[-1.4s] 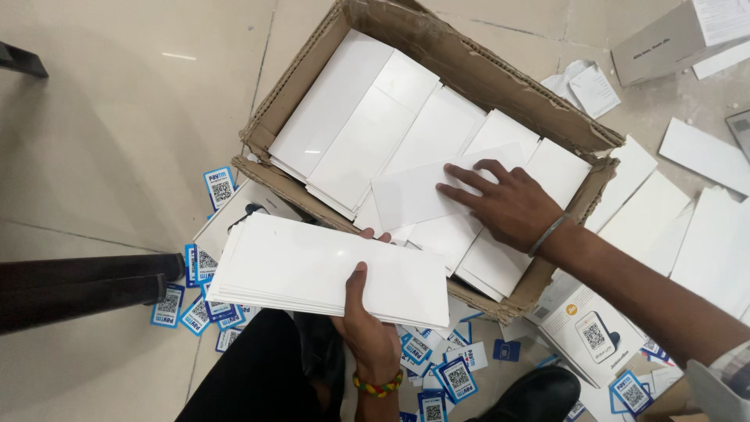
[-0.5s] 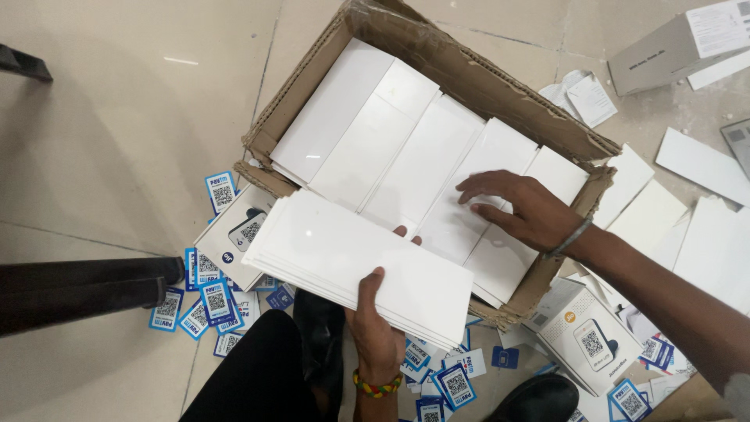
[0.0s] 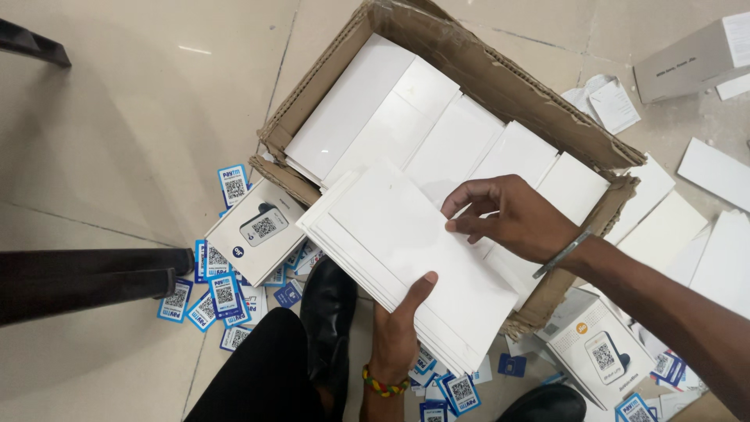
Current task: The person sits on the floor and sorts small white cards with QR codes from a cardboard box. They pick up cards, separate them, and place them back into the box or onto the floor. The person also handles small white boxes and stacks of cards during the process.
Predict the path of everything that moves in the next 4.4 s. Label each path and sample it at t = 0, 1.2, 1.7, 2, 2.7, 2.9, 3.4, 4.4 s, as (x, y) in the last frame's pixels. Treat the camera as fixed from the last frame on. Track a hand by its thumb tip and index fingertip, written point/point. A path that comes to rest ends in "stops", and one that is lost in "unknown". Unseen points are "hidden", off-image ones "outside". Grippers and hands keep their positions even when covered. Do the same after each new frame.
stack of long white cards: (404, 267) (331, 271) (353, 261) (371, 269) (294, 294) (307, 280) (323, 276) (325, 264)
long white card: (422, 252) (485, 197) (495, 190) stops
long white card: hidden hidden hidden (387, 256) (388, 135) stops
left hand: (428, 277)/(425, 262) (358, 268)/(347, 237) (385, 264)/(375, 239) (405, 270)/(389, 257) (306, 279)/(292, 250) (320, 267)/(313, 243) (326, 269)/(330, 240) (346, 257)/(332, 239)
right hand: (449, 226)/(443, 221) (455, 206)/(439, 193) (433, 205)/(416, 194) (420, 264)/(404, 231) (431, 164)/(415, 156) (413, 177)/(394, 138) (402, 173)/(388, 140) (432, 111)/(420, 99)

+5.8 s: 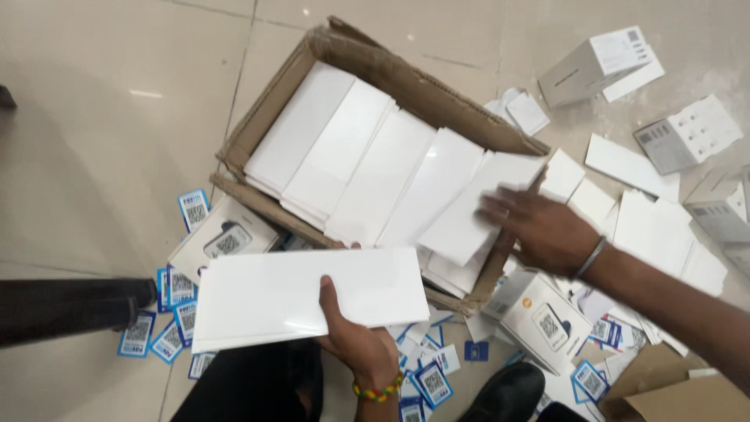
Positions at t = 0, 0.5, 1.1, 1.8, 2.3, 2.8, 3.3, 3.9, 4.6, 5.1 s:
stack of long white cards: (311, 298) (319, 282) (392, 273) (311, 271) (316, 277) (352, 268) (233, 340) (311, 283) (341, 279) (246, 316)
long white card: (480, 207) (478, 226) (483, 230) stops
long white card: hidden hidden (400, 262) (434, 136) (428, 201) (418, 188) stops
long white card: hidden hidden hidden hidden hidden (389, 226) (384, 183) (391, 181) (391, 169) hidden
long white card: hidden hidden hidden hidden hidden hidden hidden hidden (357, 258) (329, 151)
left hand: (327, 279)/(315, 259) (337, 276)/(322, 255) (421, 271)/(409, 257) (340, 261)/(317, 249) (333, 277)/(309, 261) (388, 261)/(367, 255) (275, 312)/(257, 280) (308, 285)/(309, 257) (368, 270)/(337, 272) (264, 301)/(276, 264)
right hand: (493, 242)/(478, 209) (475, 262)/(461, 223) (441, 251)/(436, 242) (486, 148)/(476, 133) (453, 244)/(434, 218) (420, 210)/(413, 199) (408, 221)/(395, 200) (398, 235)/(374, 193) (383, 253)/(373, 231) (369, 176)/(348, 154)

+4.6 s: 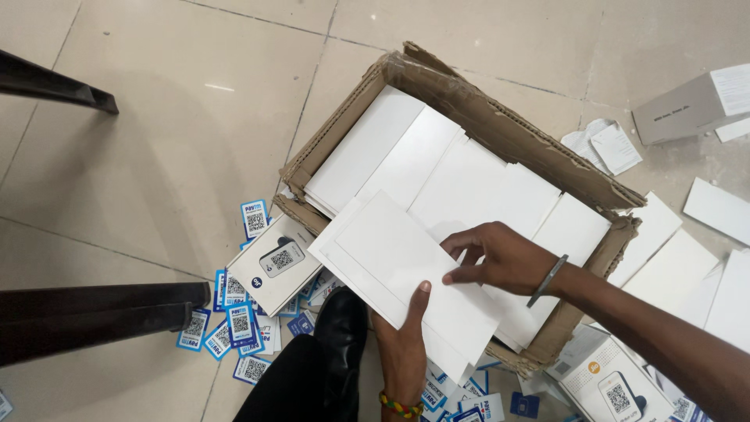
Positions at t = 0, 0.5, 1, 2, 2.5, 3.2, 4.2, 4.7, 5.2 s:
stack of long white cards: (396, 293) (310, 323) (349, 287) (409, 180) (478, 112) (427, 136) (377, 133) (387, 119) (377, 127)
long white card: (416, 275) (397, 165) (408, 166) hidden hidden hidden hidden hidden hidden
left hand: (426, 288)/(391, 284) (326, 310)/(337, 272) (354, 288)/(357, 261) (397, 264)/(380, 252) (380, 261)/(375, 248) (384, 264)/(384, 254) (390, 263)/(400, 262) (394, 266)/(399, 262) (426, 276)/(426, 271)
right hand: (444, 274)/(435, 250) (435, 193)/(416, 169) (433, 201)/(418, 164) (428, 211)/(425, 159) (470, 166)/(470, 143) (422, 116)/(416, 116) (388, 150)/(376, 140) (387, 136)/(370, 125) (398, 149)/(363, 133)

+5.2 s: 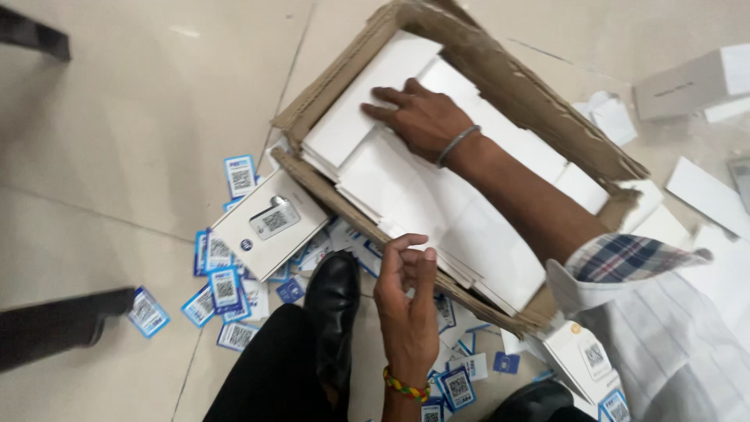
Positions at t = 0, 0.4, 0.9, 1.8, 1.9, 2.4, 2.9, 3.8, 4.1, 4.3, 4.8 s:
pile of blue QR cards: (455, 358) (455, 358) (455, 358) (455, 358) (455, 358) (501, 381) (500, 375) (492, 388) (502, 382) (495, 378) (482, 373)
left hand: (432, 250)/(429, 246) (619, 356)/(591, 321) outside (547, 368)/(582, 351) (544, 375)/(575, 352) (538, 367)/(563, 341) (534, 361)/(572, 349) (513, 346)/(535, 357) (493, 313)/(517, 332) (497, 296)/(515, 323) (497, 313)/(524, 317)
right hand: (397, 121)/(360, 103) (729, 212)/(722, 160) outside outside/(574, 415) outside/(559, 388) (463, 394)/(520, 348) (457, 380)/(514, 348) (471, 361)/(495, 346) (490, 348)/(494, 340) (481, 346)/(494, 336) (472, 352)/(485, 336)

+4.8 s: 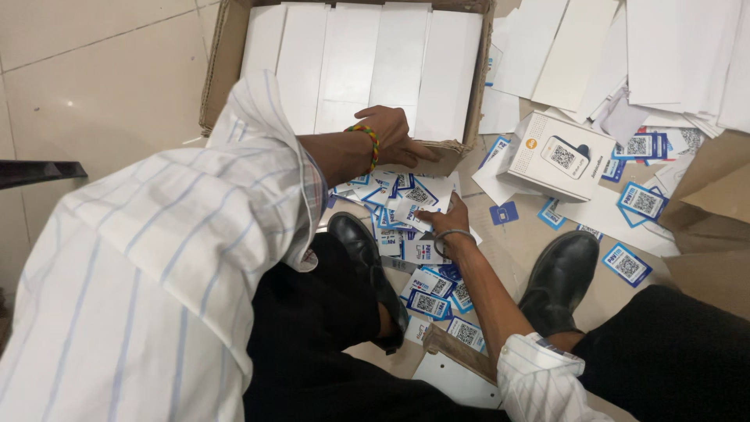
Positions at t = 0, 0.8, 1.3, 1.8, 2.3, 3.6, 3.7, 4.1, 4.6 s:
long white card: hidden hidden hidden hidden (411, 204) (386, 178) (379, 167) (437, 166) (513, 155)
long white card: hidden hidden hidden hidden hidden (316, 171) (312, 173) (332, 189) (345, 196)
pile of blue QR cards: (412, 220) (397, 226) (374, 208) (376, 219) (371, 221) (336, 283) stops
left hand: (397, 165)/(431, 160) (322, 183)/(307, 167) (342, 161)/(327, 183) (352, 171)/(341, 178) (352, 178)/(343, 192) (299, 179)/(303, 167) (300, 180)/(299, 170) (321, 189)/(289, 196) (308, 194)/(274, 207)
right hand: (415, 213)/(428, 198) (408, 207)/(427, 197) (396, 201)/(405, 196) (398, 203)/(408, 199) (404, 214)/(415, 212) (406, 200)/(405, 193) (419, 195)/(416, 189) (478, 150)/(480, 142) (554, 136)/(569, 113)

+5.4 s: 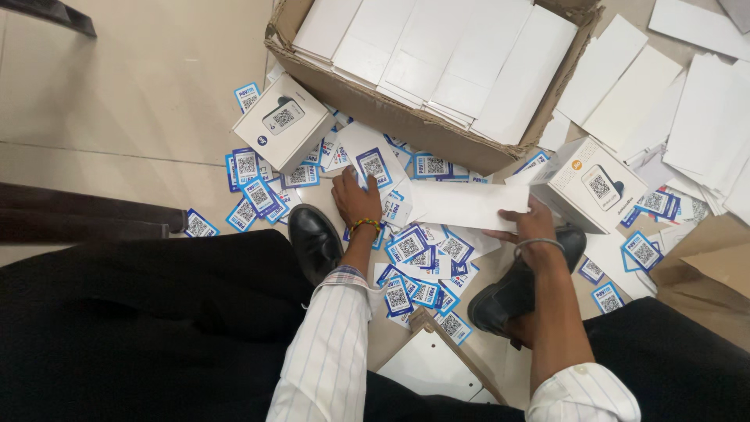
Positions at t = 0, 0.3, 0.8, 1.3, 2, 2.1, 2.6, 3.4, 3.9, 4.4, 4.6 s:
long white card: (469, 205) (445, 212) (445, 227) (483, 213) (399, 164) (392, 158) (366, 146) (372, 196) (412, 211) (410, 228) (409, 227)
long white card: (379, 170) (378, 174) (392, 183) (382, 185) hidden hidden hidden hidden hidden hidden hidden
pile of blue QR cards: (416, 252) (416, 252) (416, 252) (417, 281) (373, 266) (362, 262) (313, 231) (306, 232) (309, 241) stops
left hand: (372, 177)/(351, 167) (373, 182)/(359, 176) (376, 182)/(364, 173) (365, 190)/(352, 175) (368, 198)/(359, 184) (361, 203)/(348, 187) (259, 176)/(216, 168) (312, 201)/(284, 190) (316, 210)/(291, 201) stops
right hand: (503, 212)/(503, 198) (460, 219)/(462, 202) (470, 232)/(469, 215) (507, 194)/(525, 187) (415, 176)/(418, 167) (410, 180)/(414, 169) (386, 167)/(372, 151) (376, 217)/(381, 200) (416, 209)/(429, 186) (416, 225)/(430, 201) (412, 226)/(424, 204)

